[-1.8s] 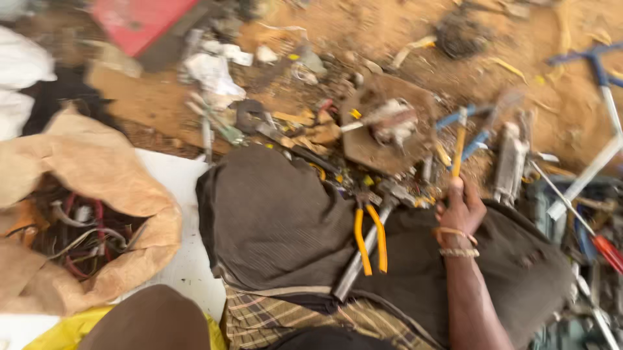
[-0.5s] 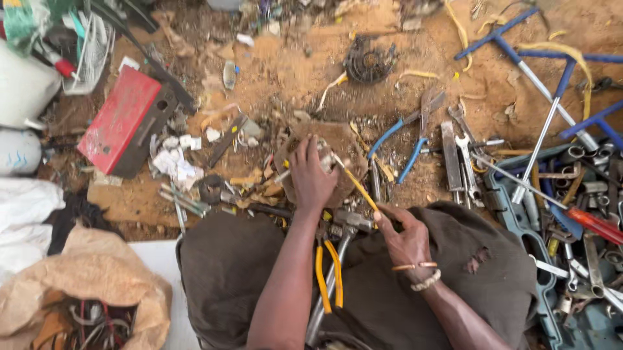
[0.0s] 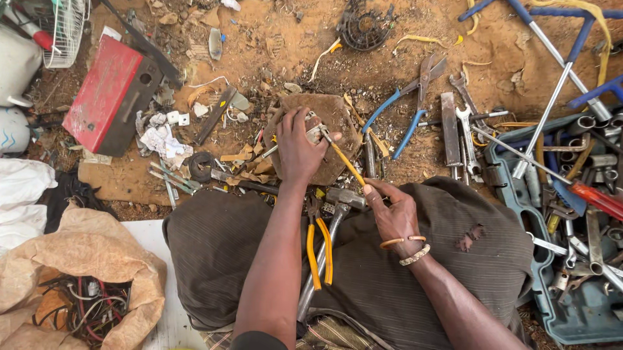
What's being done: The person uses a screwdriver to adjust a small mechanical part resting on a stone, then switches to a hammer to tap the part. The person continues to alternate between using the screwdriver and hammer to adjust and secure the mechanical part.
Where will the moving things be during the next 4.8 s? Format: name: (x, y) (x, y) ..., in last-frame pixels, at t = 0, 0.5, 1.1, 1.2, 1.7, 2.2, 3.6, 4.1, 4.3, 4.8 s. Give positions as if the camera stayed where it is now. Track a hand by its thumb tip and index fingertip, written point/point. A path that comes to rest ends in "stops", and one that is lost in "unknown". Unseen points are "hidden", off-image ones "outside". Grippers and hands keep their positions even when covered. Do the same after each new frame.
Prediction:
yellow and green screwdriver: (357, 176) (357, 179) (360, 181) (362, 181) (364, 178) (364, 177) (373, 182) (367, 178) (372, 176) (378, 173)
left hand: (337, 137)/(305, 109) (341, 137)/(307, 111) (343, 139)/(310, 113) (344, 140)/(310, 114) (345, 137)/(311, 113) (343, 138)/(311, 113) (344, 155)/(302, 110) (347, 161)/(304, 116) (345, 153)/(305, 108) (346, 153)/(306, 105)
right hand: (365, 188)/(366, 178) (365, 194)/(366, 185) (368, 196)/(371, 186) (370, 198)/(372, 188) (368, 199)/(377, 182) (370, 197)/(376, 182) (389, 192)/(378, 182) (381, 197)/(380, 179) (377, 190)/(378, 171) (389, 189)/(388, 177)

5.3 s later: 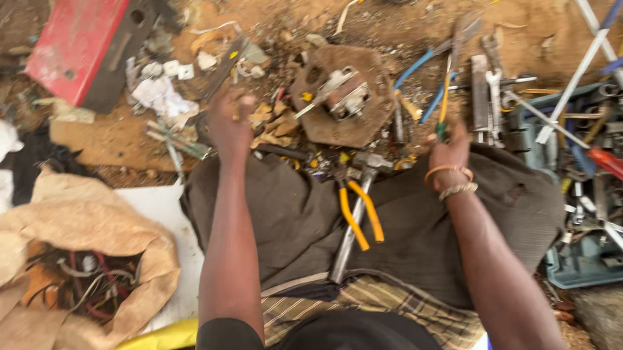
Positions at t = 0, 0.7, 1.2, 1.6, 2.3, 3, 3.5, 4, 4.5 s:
yellow and green screwdriver: (443, 109) (437, 116) stops
yellow-handled pliers: (356, 202) (356, 202) (356, 202) (356, 202) (359, 203) (504, 123) (483, 101) stops
steel-handled hammer: (354, 216) (354, 216) (354, 216) (354, 216) (354, 216) (354, 216) (354, 216) (385, 208) (383, 223)
long dark steel chisel: (271, 149) (271, 149) (271, 149) (271, 149) (268, 141) (210, 99) (175, 103) (228, 115) (438, 102)
flat metal wedge bar: (480, 92) (480, 92) (480, 87) (471, 90) (444, 89) stops
left hand: (252, 96)/(239, 90) (279, 125)/(270, 118) (250, 109)/(242, 104) (248, 103)/(238, 101) (306, 139)/(306, 139) (228, 96)/(212, 88) (187, 98)/(181, 97) (231, 103)/(229, 99) (468, 115)/(515, 104)
right hand: (430, 132)/(446, 108) (430, 126)/(448, 103) (458, 124)/(494, 106) (489, 100)/(501, 84) (355, 237)/(368, 212) (508, 126)/(519, 129) (370, 194)/(388, 186) (375, 190)/(371, 185) (375, 187)/(366, 194)

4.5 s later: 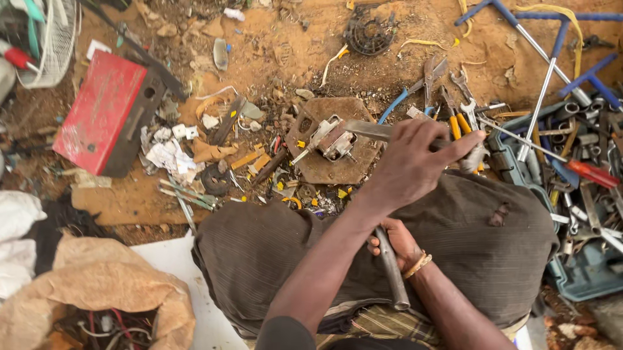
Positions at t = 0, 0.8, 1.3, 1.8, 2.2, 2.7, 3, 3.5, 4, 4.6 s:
small metal electric motor: (334, 138) (334, 138) (334, 138) (334, 138) (334, 138) (334, 136) (335, 135) (336, 132) (335, 132) (320, 143)
steel-handled hammer: (386, 253) (393, 257) (393, 260) (386, 257) (382, 249) (367, 252) stops
long dark steel chisel: (414, 141) (426, 143) (422, 141) (391, 148) (250, 151) (245, 170) stops
left hand: (446, 146)/(482, 136) (454, 148)/(442, 135) (453, 144)/(436, 134) (419, 142)/(408, 140) (265, 139)/(249, 138) (324, 153)/(316, 143) (322, 157)/(312, 150) (273, 194)/(266, 196) outside/(199, 334) (268, 262)/(257, 240)
right hand: (375, 218)/(367, 225) (385, 220)/(375, 225) (384, 207)/(370, 217) (374, 207)/(368, 215) (371, 219)/(378, 205) (340, 159)/(362, 110) (338, 156)/(360, 108) (337, 150)/(358, 103) (331, 154)/(353, 101) (339, 146)/(301, 130)

